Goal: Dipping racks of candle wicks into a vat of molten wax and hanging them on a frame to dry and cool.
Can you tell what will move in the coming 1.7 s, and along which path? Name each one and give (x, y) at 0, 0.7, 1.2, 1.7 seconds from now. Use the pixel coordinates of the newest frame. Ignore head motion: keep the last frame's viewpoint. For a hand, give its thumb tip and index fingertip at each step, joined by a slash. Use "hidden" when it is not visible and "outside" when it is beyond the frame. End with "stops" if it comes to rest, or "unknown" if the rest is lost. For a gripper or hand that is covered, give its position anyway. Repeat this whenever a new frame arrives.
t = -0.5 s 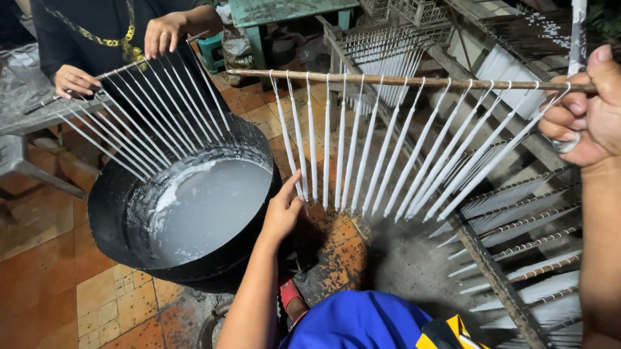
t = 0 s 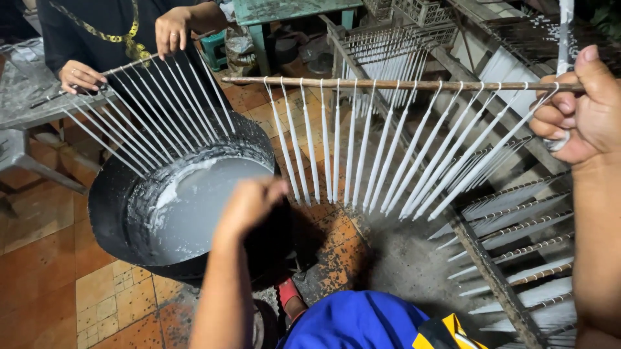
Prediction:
wooden stick rack of white candles: (396, 131) (320, 133) (219, 115) (136, 100)
wax-coated ladle: (563, 53) (468, 52) (409, 83) (324, 133)
left hand: (286, 187)/(286, 190) (281, 97)/(281, 83) unknown
right hand: (589, 45)/(574, 107) (496, 35)/(480, 93) (431, 102)/(418, 103) (349, 157)/(340, 158)

